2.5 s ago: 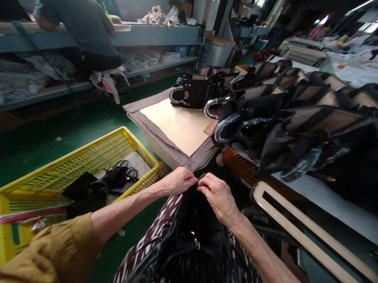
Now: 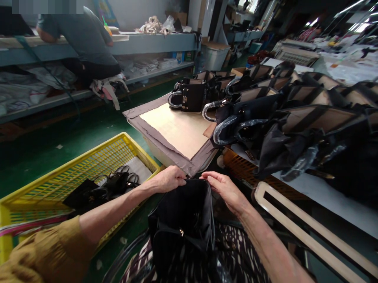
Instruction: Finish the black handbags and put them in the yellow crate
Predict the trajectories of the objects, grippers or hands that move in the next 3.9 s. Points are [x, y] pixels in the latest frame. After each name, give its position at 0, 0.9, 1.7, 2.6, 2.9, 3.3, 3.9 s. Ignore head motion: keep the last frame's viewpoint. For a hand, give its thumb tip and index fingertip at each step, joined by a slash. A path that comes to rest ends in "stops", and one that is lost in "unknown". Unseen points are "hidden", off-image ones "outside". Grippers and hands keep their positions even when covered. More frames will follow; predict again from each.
black handbag: [183, 228] [185, 235] [195, 246] [197, 245] [198, 238] [192, 235] [189, 242]
left hand: [183, 183]/[177, 187] [186, 189]/[180, 192] [197, 189]/[192, 192] [194, 187]/[191, 191] [194, 186]/[189, 191] [192, 188]/[187, 192] [188, 194]/[183, 196]
right hand: [205, 176]/[199, 176] [197, 186]/[193, 189] [223, 197]/[219, 210] [227, 223]/[229, 242] [219, 205]/[221, 213] [203, 186]/[205, 190] [199, 193]/[197, 190]

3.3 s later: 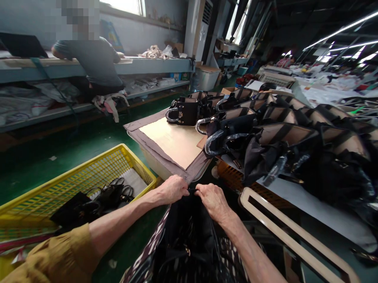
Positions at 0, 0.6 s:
right hand: [196, 192]/[198, 197] [193, 197]/[191, 196]

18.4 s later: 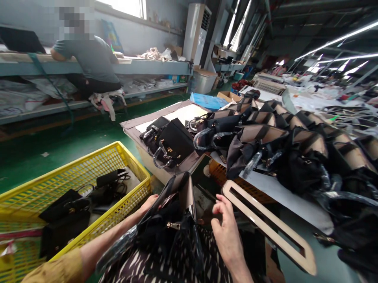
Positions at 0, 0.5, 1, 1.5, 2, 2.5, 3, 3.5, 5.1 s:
black handbag with tan interior: hidden [168, 218] [167, 211] [171, 220] [176, 222] [183, 227] [182, 223] [182, 224] [191, 234]
right hand: [213, 215]/[211, 212] [189, 232]/[195, 212] [190, 229]/[185, 224] [193, 241]/[188, 232] [199, 251]/[193, 242] [203, 253]/[198, 245] [202, 256]/[197, 246] [203, 256]/[198, 249] [215, 270]/[211, 257]

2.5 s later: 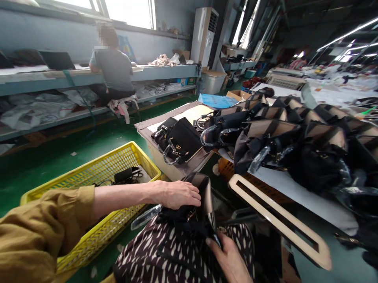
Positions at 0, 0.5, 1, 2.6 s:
black handbag with tan interior: [190, 212] [190, 210] [190, 211] [198, 219]
right hand: [209, 237]/[205, 231] [208, 239]/[204, 233] [209, 239]/[205, 235] [221, 253]/[218, 243]

